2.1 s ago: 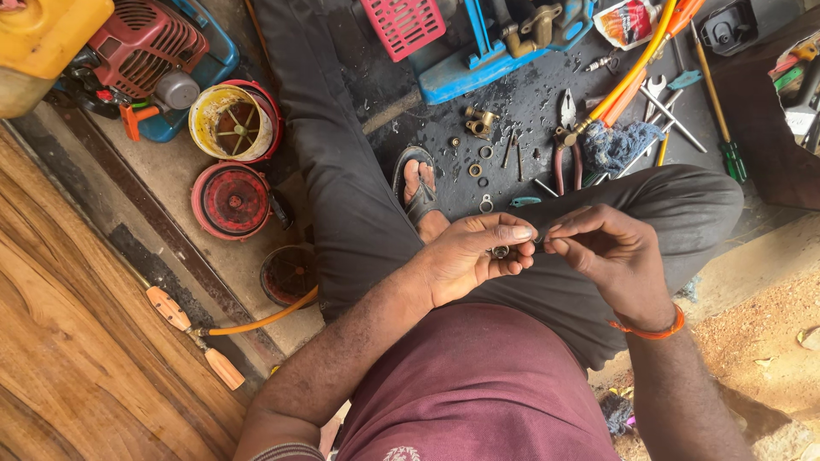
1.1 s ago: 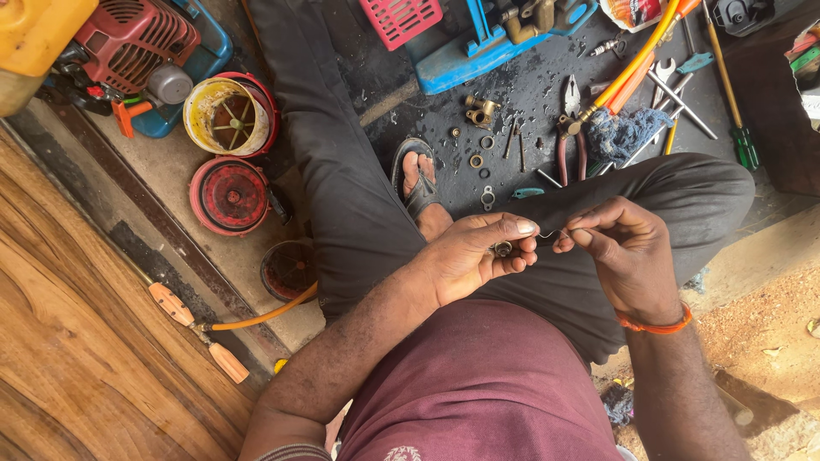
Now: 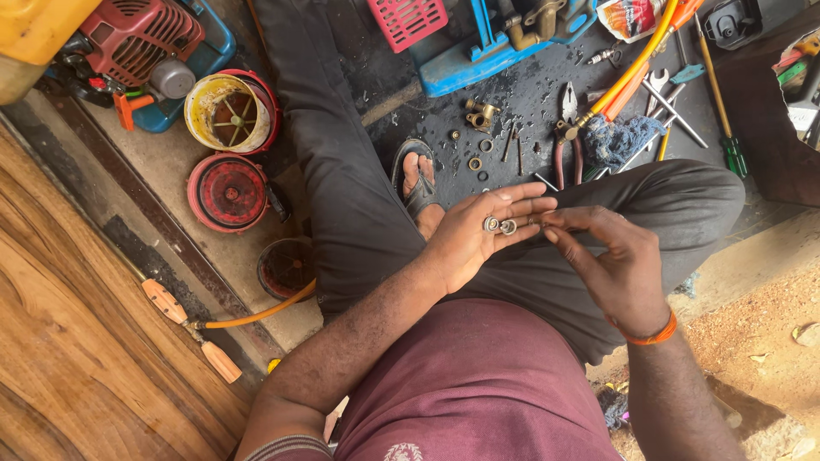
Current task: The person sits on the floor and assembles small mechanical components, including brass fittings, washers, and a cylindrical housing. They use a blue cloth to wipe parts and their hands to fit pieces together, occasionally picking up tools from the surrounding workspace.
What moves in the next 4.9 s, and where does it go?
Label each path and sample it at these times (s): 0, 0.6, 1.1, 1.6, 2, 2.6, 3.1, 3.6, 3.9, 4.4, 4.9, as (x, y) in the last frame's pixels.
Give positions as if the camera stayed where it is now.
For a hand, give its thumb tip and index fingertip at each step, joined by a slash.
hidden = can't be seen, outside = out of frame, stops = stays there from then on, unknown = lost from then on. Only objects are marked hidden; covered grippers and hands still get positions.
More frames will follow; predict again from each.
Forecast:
metal seal ring: (507, 227) (513, 227) (543, 207) (538, 194) (539, 190) (536, 184) (527, 200) (531, 202) (533, 201) (519, 185) (525, 182)
left hand: (504, 194)/(541, 190) (503, 179)/(548, 185) (521, 198)/(550, 198) (522, 193)/(550, 187) (525, 192)/(553, 184) (519, 186)/(546, 177) (514, 200)/(533, 189) (523, 206)/(537, 190) (526, 207)/(540, 190) (508, 186)/(530, 189) (510, 184)/(530, 190)
right hand: (548, 238)/(551, 219) (520, 250)/(519, 226) (541, 226)/(552, 205) (529, 237)/(543, 216) (498, 243)/(510, 220) (502, 239)/(508, 215) (559, 208)/(552, 195) (544, 209)/(546, 189) (544, 208)/(545, 194) (533, 221)/(539, 202) (504, 226)/(507, 208)

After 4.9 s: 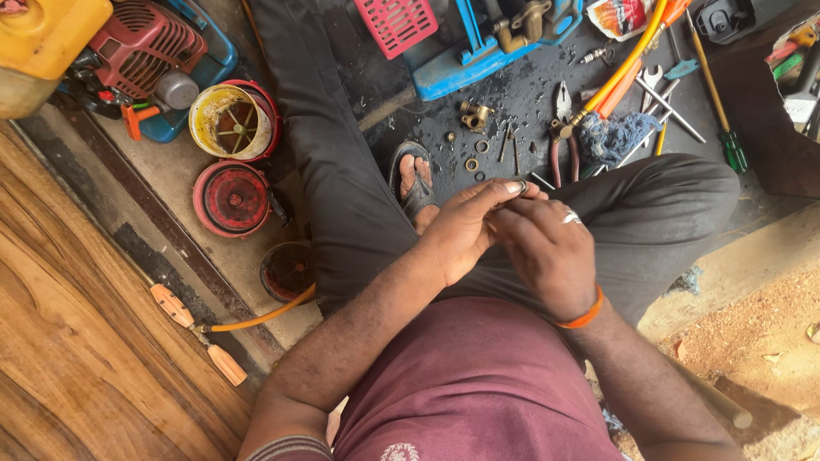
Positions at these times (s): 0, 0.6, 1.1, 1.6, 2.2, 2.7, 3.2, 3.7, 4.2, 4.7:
small brass bushing: hidden hidden (488, 247) (483, 218) (495, 232) hidden hidden hidden hidden hidden
metal seal ring: (520, 187) (508, 210) (504, 197) (500, 184) hidden hidden hidden hidden hidden hidden
black rubber seal ring: (479, 177) (479, 177) (479, 177) (479, 177) (479, 177) (479, 177) (483, 176) (487, 175) (490, 174) (504, 193)
left hand: (505, 189)/(525, 194) (496, 212)/(508, 218) (502, 213)/(517, 226) (487, 184)/(512, 191) (486, 225)/(499, 233) (485, 238)/(498, 247) (456, 183)/(471, 189) (464, 188)/(477, 192) (456, 189)/(468, 195) (489, 212)/(504, 213)
right hand: (500, 228)/(501, 211) (516, 232)/(511, 211) (509, 231)/(523, 225) (492, 236)/(497, 214) (503, 247)/(503, 236) (495, 257)/(496, 241) (513, 200)/(523, 189) (480, 184)/(483, 183) (510, 165)/(499, 158) (520, 227)/(508, 202)

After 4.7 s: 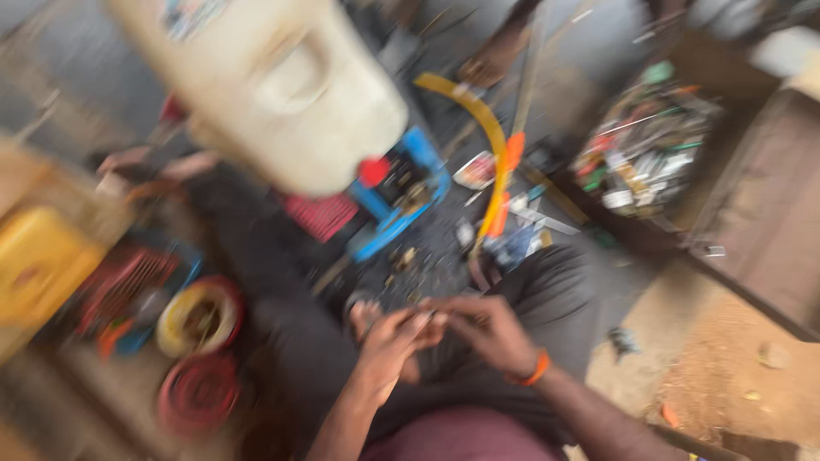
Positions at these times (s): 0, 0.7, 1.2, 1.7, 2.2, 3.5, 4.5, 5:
small brass bushing: hidden (454, 331) (457, 339) (455, 365) (453, 354) (453, 322) stops
black rubber seal ring: (427, 302) (454, 327) (456, 333) (453, 341) (450, 349) (450, 319) stops
left hand: (419, 319)/(433, 317) (441, 343)/(437, 316) (447, 347)/(445, 330) (444, 372)/(440, 355) (450, 362)/(442, 345) (436, 327)/(439, 317) (432, 320)/(446, 325) (431, 318)/(443, 320)
right hand: (440, 323)/(425, 306) (465, 340)/(460, 325) (464, 342)/(469, 332) (464, 369)/(462, 348) (463, 356)/(461, 343) (453, 337)/(448, 305) (453, 330)/(440, 309) (443, 337)/(430, 308)

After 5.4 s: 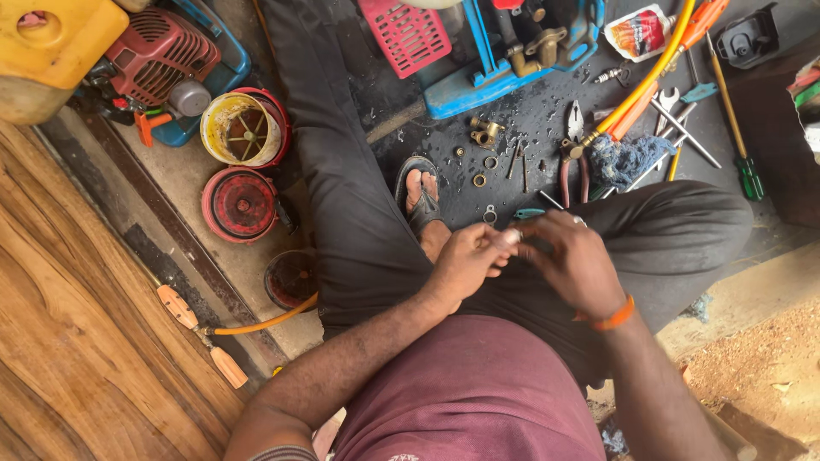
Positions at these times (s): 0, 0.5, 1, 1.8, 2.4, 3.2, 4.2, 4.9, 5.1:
brass cylindrical pump housing: (484, 132) (484, 132) (484, 132) (476, 132) (441, 190) (444, 198) (476, 197) (474, 214) (470, 224)
small brass bushing: (521, 222) (504, 203) (491, 189) (491, 189) (491, 189) (491, 189) (491, 189) hidden hidden
left hand: (509, 233)/(507, 241) (449, 210)/(458, 218) (362, 162)/(305, 134) (451, 154)/(441, 146) (413, 152)/(434, 177) (420, 165)/(433, 180) (451, 172)/(460, 178) (467, 174)/(496, 189) (461, 185)/(484, 199)
right hand: (516, 247)/(522, 227) (485, 192)/(493, 188) (582, 226)/(613, 206) (471, 157)/(488, 131) outside outside outside (518, 234)/(520, 221) (521, 238)/(520, 218)

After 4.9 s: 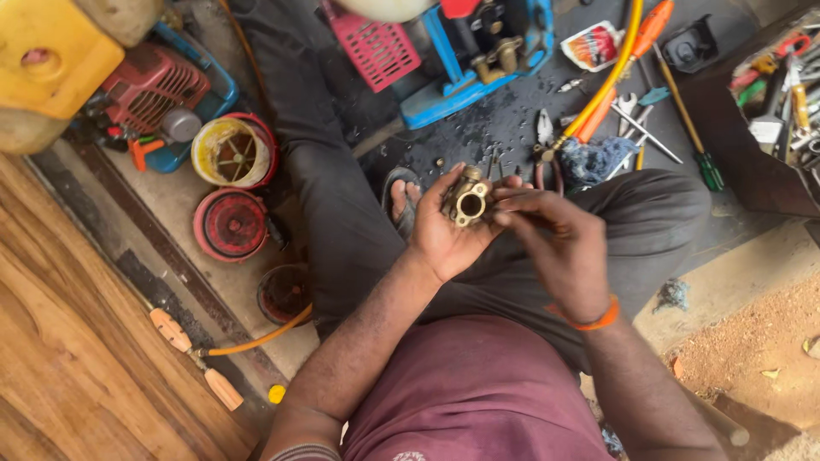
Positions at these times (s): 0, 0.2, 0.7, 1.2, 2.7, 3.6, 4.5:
brass cylindrical pump housing: (468, 199) (471, 210) (468, 219) (467, 212) (463, 213) (458, 208) (480, 217)
left hand: (458, 168)/(486, 179) (453, 180)/(476, 192) (452, 191)/(477, 200) (449, 185)/(473, 190) (448, 182)/(487, 195) (443, 183)/(488, 191) (465, 193)/(482, 198)
right hand: (509, 219)/(510, 207) (512, 224)/(510, 206) (479, 227)/(483, 209) (450, 267)/(459, 224) (484, 245)/(481, 226) (484, 248)/(473, 227) (489, 239)/(488, 223)

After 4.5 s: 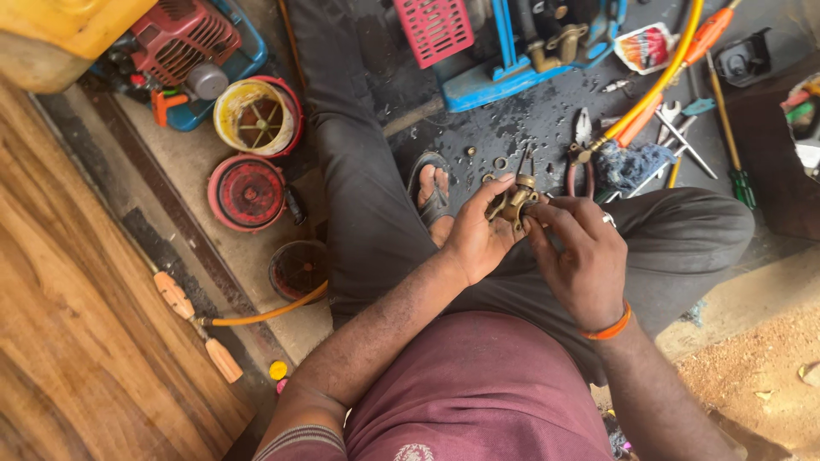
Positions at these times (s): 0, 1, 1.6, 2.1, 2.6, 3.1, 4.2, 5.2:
brass cylindrical pump housing: (514, 204) (522, 211) (513, 209) (507, 204) (508, 204) (508, 218) (444, 202) (446, 198)
left hand: (502, 176)/(519, 183) (516, 185)/(531, 201) (506, 178)/(526, 195) (496, 171)/(522, 183) (500, 179)/(519, 187) (501, 195)/(513, 210) (426, 179)/(445, 177) (429, 173)/(446, 172)
right hand: (530, 226)/(533, 209) (527, 224)/(544, 207) (539, 220)/(547, 201) (534, 229)/(535, 211) (527, 214)/(534, 203) (516, 230)/(526, 212) (615, 294)/(618, 271) (513, 199)/(517, 177)

